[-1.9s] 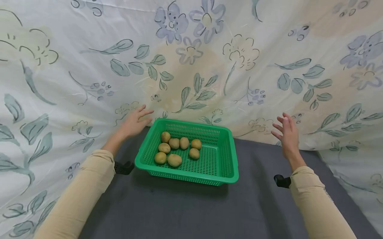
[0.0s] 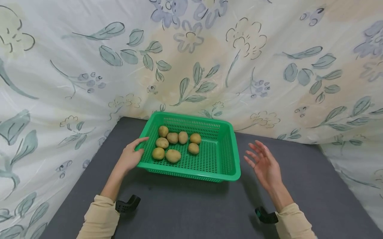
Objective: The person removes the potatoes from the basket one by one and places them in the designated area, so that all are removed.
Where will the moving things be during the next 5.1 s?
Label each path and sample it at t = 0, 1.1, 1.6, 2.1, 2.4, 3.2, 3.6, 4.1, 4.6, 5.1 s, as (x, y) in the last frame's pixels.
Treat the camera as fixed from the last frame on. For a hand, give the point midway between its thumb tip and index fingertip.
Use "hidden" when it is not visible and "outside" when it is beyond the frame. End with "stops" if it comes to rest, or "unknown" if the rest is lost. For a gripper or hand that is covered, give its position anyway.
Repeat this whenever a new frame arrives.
small oval potato: (193, 149) (193, 149) (193, 149) (193, 149) (193, 149) (193, 149) (193, 149) (192, 150) (193, 149) (199, 140)
right hand: (261, 145) (213, 136) (213, 130) (213, 127) (205, 128) (195, 138) (189, 141) (189, 145) (190, 144) (198, 134)

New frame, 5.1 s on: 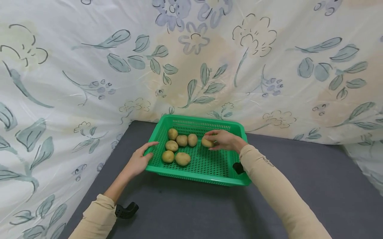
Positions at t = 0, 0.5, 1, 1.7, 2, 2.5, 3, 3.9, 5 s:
small oval potato: (208, 142) (219, 128) (232, 121) (255, 123) (259, 127) (264, 136) (267, 145) (269, 155) (271, 155)
right hand: (207, 136) (221, 121) (234, 115) (258, 116) (263, 120) (268, 130) (270, 140) (269, 149) (275, 145)

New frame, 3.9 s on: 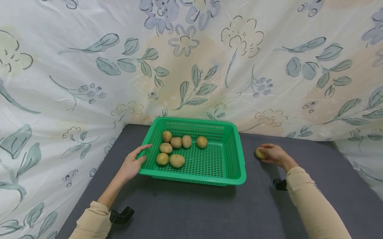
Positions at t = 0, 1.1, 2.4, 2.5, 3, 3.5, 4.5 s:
right hand: (262, 148) (268, 144) (271, 109) (268, 107) (245, 102) (228, 105) (201, 126)

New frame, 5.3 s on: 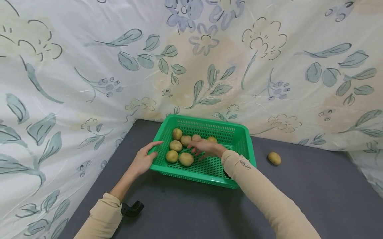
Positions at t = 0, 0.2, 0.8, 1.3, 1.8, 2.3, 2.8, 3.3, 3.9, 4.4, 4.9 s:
large pale potato: (186, 159) (186, 159) (186, 159) (187, 159) (187, 159) (193, 145) (202, 131) (216, 121) (234, 118) (246, 120) (258, 124)
right hand: (189, 146) (186, 148) (183, 156) (184, 158) (185, 158) (192, 143) (203, 128) (219, 117) (238, 114) (250, 117) (261, 121)

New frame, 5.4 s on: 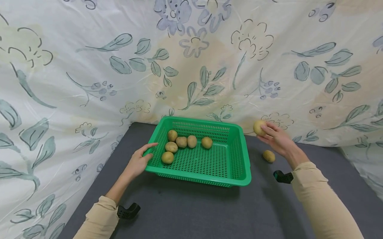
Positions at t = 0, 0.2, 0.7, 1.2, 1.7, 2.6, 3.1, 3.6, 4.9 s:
large pale potato: (260, 128) (264, 130) (275, 138) (283, 146) (285, 153) (284, 156) stops
right hand: (263, 124) (268, 127) (277, 134) (289, 143) (291, 150) (290, 153) (292, 153) (302, 152) (279, 126)

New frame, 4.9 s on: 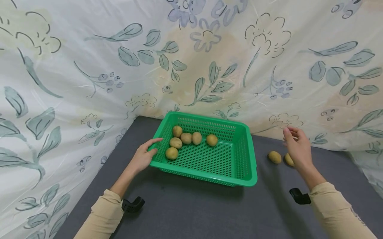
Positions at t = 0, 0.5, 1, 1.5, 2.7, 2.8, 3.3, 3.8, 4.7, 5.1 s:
round yellow-brown potato: (212, 140) (212, 140) (212, 140) (212, 140) (212, 140) (212, 140) (208, 140) (208, 140) (208, 136) (212, 128)
right hand: (289, 128) (262, 109) (247, 112) (236, 121) (222, 136) (219, 135) (214, 135) (212, 136) (211, 135) (214, 127)

